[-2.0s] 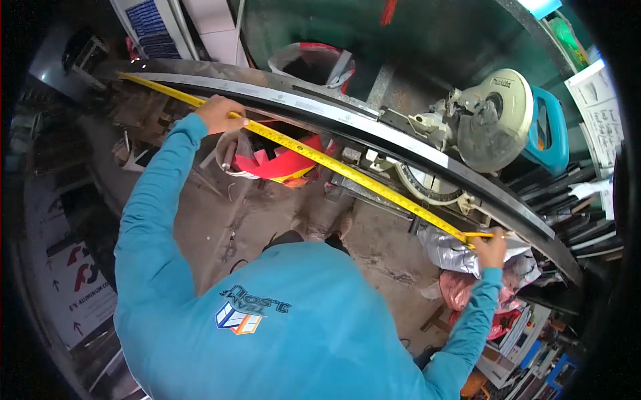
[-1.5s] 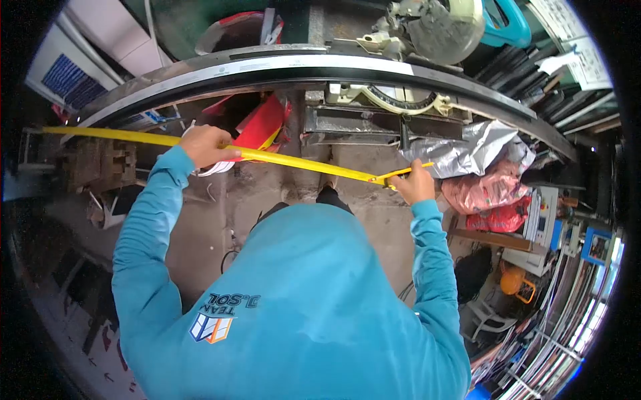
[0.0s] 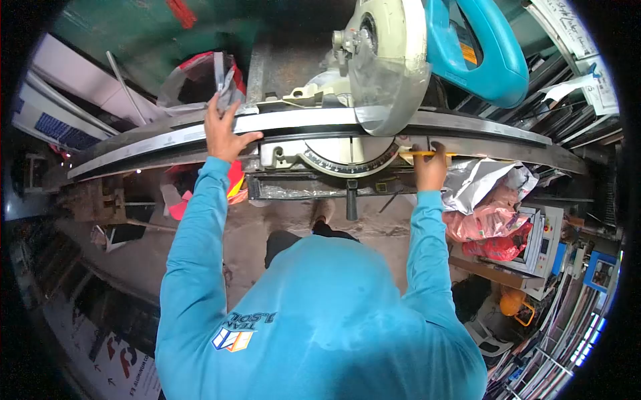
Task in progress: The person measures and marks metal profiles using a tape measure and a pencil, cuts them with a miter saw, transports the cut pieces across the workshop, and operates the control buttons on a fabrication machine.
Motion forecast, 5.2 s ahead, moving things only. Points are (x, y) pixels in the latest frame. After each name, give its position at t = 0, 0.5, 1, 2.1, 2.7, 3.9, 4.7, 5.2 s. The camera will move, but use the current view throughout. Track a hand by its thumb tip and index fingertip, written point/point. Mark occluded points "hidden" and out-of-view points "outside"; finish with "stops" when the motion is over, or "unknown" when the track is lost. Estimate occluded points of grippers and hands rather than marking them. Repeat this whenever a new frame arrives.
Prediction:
yellow pencil: (429, 153) (441, 125) (454, 121) hidden (471, 116) (461, 135) (459, 136) (463, 149)
long black metal profile with white film: (275, 122) (287, 115) (282, 115) (264, 117) (213, 125) (214, 124) (212, 124) (206, 126)
miter saw head with teal handle: (416, 55) (416, 55) (416, 55) (424, 58) (409, 92) (405, 97) stops
left hand: (260, 135)/(239, 101) (268, 123)/(247, 91) (282, 123)/(260, 96) (272, 126)/(256, 108) (275, 126)/(255, 109) (276, 126)/(258, 108) (274, 124)/(258, 101) (268, 128)/(257, 105)
right hand: (416, 148)/(432, 144) (435, 122)/(441, 127) (452, 121)/(452, 126) outside/(475, 11) (439, 83)/(447, 92) (434, 99)/(447, 94) (436, 103)/(451, 101) (452, 104)/(452, 104)

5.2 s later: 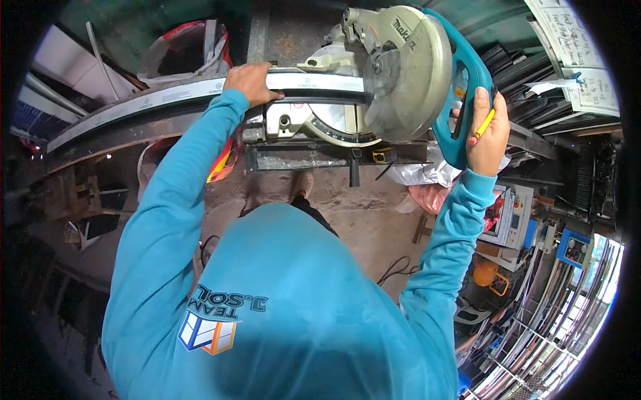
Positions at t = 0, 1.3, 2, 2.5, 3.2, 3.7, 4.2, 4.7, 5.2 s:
yellow pencil: (484, 124) (504, 115) (502, 121) (494, 142) (456, 174) (447, 171) (373, 252) (330, 289) (306, 308)
long black metal profile with white film: (212, 90) (214, 89) (215, 90) (216, 89) (220, 89) (218, 88) (213, 96) (187, 94) (236, 161)
miter saw head with teal handle: (421, 76) (424, 79) (422, 82) (418, 83) (406, 99) (404, 98) (438, 56) (446, 63) (446, 63)
left hand: (280, 95)/(268, 71) (280, 94)/(269, 67) (280, 95)/(268, 67) (279, 94)/(268, 68) (284, 95)/(274, 70) (283, 96)/(271, 69) (288, 100)/(274, 69) (171, 108)/(157, 89) (189, 180)/(182, 161)
right hand: (481, 90)/(475, 89) (496, 82)/(464, 100) (493, 89)/(463, 103) (486, 106)/(455, 113) (460, 135)/(435, 137) (450, 138)/(431, 137) (523, 46)/(502, 47) (313, 280)/(314, 283) (306, 305)/(303, 309)

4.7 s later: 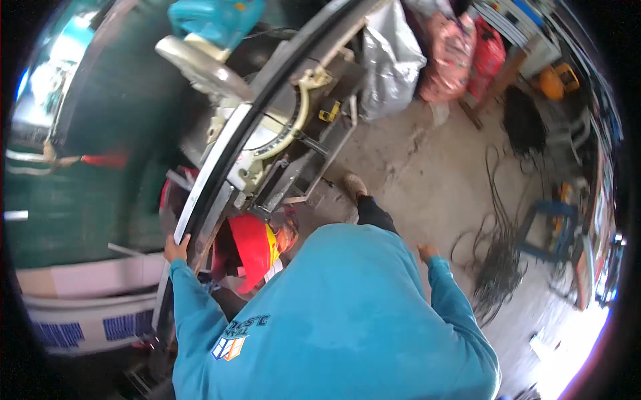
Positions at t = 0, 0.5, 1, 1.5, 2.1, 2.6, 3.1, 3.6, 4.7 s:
yellow pencil: (414, 244) (429, 276) (456, 266) (542, 264) (560, 238) (568, 236) (578, 257) (578, 264) (570, 224)
long black metal profile with white film: (190, 220) (259, 243) (513, 245) (567, 257) (570, 240) (583, 253) (583, 271) (583, 277) (585, 285)
left hand: (188, 236)/(173, 234) (227, 262)/(216, 256) (460, 245)/(441, 241) (538, 263)/(544, 236) (531, 200)/(531, 185) (573, 229)/(575, 220) (548, 221)/(543, 214) (531, 210)/(521, 220) (542, 138)/(536, 139)
right hand: (413, 248)/(418, 250) (425, 274)/(428, 279) (457, 267)/(447, 255) (546, 254)/(548, 248) (563, 231)/(560, 231) (570, 229)/(572, 243) (580, 256)/(576, 254) (580, 260)/(578, 263) (571, 217)/(566, 221)

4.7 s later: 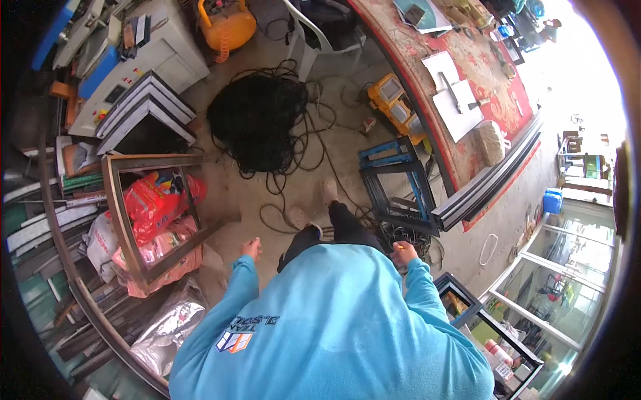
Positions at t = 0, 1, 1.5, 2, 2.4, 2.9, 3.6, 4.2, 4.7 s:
yellow pencil: (400, 247) hidden hidden hidden (210, 78) (134, 101) (135, 109) (136, 108) (134, 100)
left hand: (258, 236)/(258, 240) (298, 154)/(277, 148) (240, 135)/(241, 142) (229, 199)/(227, 205) (137, 109)/(135, 111) (112, 117)/(111, 124) (104, 118)/(102, 123) (102, 119)/(100, 117) (108, 130)/(107, 131)
right hand: (393, 241)/(393, 242) (352, 172)/(357, 179) (334, 138)/(336, 141) (343, 109)/(343, 114) (201, 83)/(203, 80) (135, 110)/(127, 96) (136, 118)/(129, 103) (136, 117)/(130, 104) (135, 107)/(130, 98)

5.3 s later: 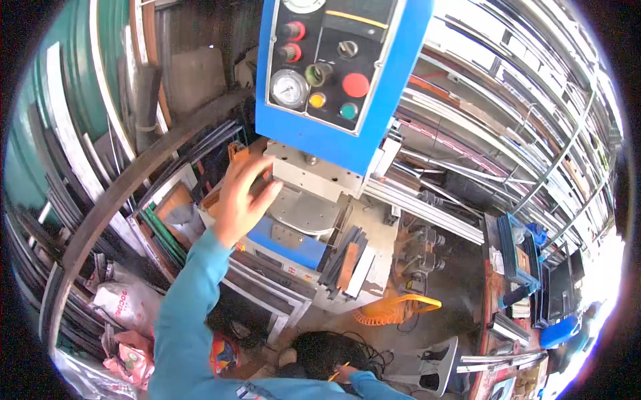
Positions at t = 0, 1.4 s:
yellow pencil: (339, 372) outside
left hand: (275, 183)/(269, 160) outside
right hand: (329, 378)/(333, 370) outside

